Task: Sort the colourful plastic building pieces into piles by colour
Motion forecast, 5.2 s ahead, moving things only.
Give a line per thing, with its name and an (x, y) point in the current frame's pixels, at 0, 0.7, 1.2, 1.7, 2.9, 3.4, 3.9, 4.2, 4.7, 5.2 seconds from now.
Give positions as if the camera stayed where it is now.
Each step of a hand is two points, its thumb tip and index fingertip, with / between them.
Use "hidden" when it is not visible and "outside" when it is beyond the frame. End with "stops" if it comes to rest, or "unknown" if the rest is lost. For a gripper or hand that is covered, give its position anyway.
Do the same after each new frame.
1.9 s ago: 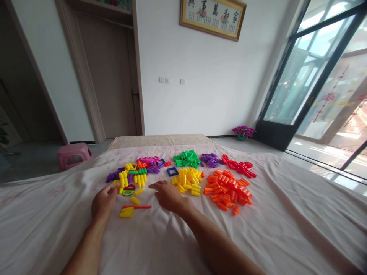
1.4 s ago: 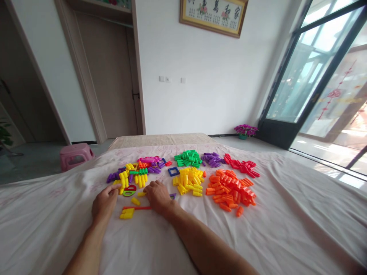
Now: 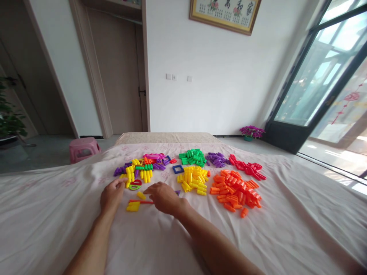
small yellow peg piece: (141, 196) (182, 169) hidden hidden hidden hidden hidden hidden hidden hidden
yellow peg block: (130, 174) (130, 174) (130, 174) (130, 174) (130, 174) (145, 192) (185, 169) hidden hidden hidden
left hand: (123, 183)/(126, 180) (122, 183)/(124, 179) (121, 182)/(123, 179) (121, 182)/(123, 179) (134, 185)/(140, 183) (126, 185)/(130, 180) stops
right hand: (152, 197)/(144, 194) (184, 168)/(182, 167) (185, 168)/(183, 169) (131, 218)/(129, 212) (169, 184)/(163, 178) (146, 196)/(144, 191) (189, 172)/(183, 164) (206, 165)/(200, 160) (210, 175)/(207, 170) (220, 180)/(217, 178)

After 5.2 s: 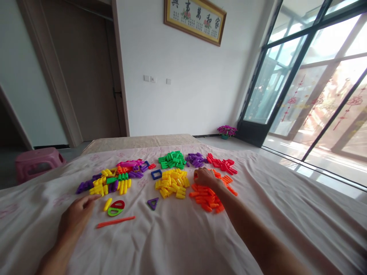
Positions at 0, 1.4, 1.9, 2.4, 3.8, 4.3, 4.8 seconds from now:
wide yellow peg block: (124, 186) (123, 187) (122, 189) (145, 183) hidden hidden hidden
yellow joined peg pieces: hidden hidden hidden hidden (127, 194) (130, 193) (134, 195)
left hand: (94, 201)/(98, 197) (92, 199)/(99, 195) (112, 192)/(112, 184) unknown
right hand: (198, 179)/(195, 178) (120, 195)/(123, 184) (130, 183)/(127, 189) (150, 178)/(149, 182) (166, 172)/(166, 178) (138, 191)/(137, 181) (135, 192)/(133, 194)

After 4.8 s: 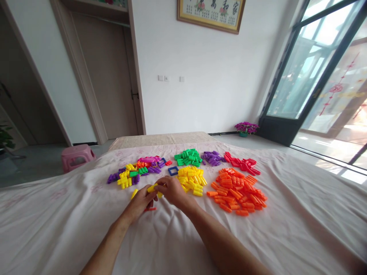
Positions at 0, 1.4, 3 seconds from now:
single yellow peg piece: (134, 194) (159, 186) hidden
red semicircle tile: (141, 197) (141, 197) (157, 188)
left hand: (160, 190)/(158, 192) (147, 191)/(147, 188) (148, 197)/(147, 193)
right hand: (156, 186)/(154, 188) (163, 183)/(159, 184) (161, 186)/(159, 181)

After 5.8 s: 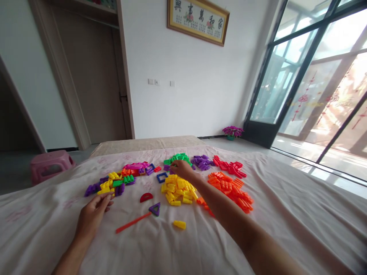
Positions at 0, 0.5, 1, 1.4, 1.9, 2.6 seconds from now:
pink round plastic piece: (135, 167) (135, 167) (135, 167) (136, 163) (144, 163) (144, 163)
left hand: (113, 195)/(113, 194) (115, 197)/(115, 195) (100, 197)/(101, 195) (102, 197)/(104, 195) stops
right hand: (172, 168)/(171, 170) (206, 155)/(204, 154) (154, 175)/(148, 171) (145, 178)/(138, 174) (147, 178)/(144, 175) unknown

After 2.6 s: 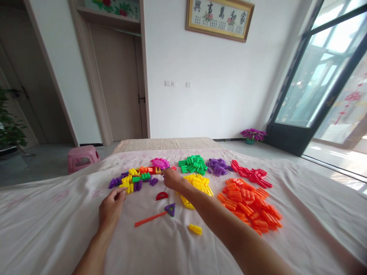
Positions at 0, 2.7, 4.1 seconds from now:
left hand: (125, 191)/(125, 190) (132, 193)/(133, 191) (121, 193)/(123, 188)

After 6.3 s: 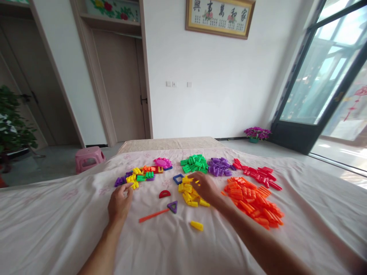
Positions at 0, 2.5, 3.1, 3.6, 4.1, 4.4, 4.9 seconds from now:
pink round plastic piece: (163, 163) (164, 159) (144, 174) (149, 178) (155, 183) stops
bunch of mixed tiles and pegs: (139, 175) (140, 181) (135, 193) (132, 197) stops
left hand: (131, 189)/(133, 184) (133, 174)/(134, 170) (128, 176)/(133, 176) (121, 199)/(119, 192) (102, 200)/(102, 192) (109, 197)/(110, 191) (111, 197)/(113, 192)
right hand: (195, 182)/(189, 178) (173, 162)/(171, 160) (158, 177)/(152, 175) unknown

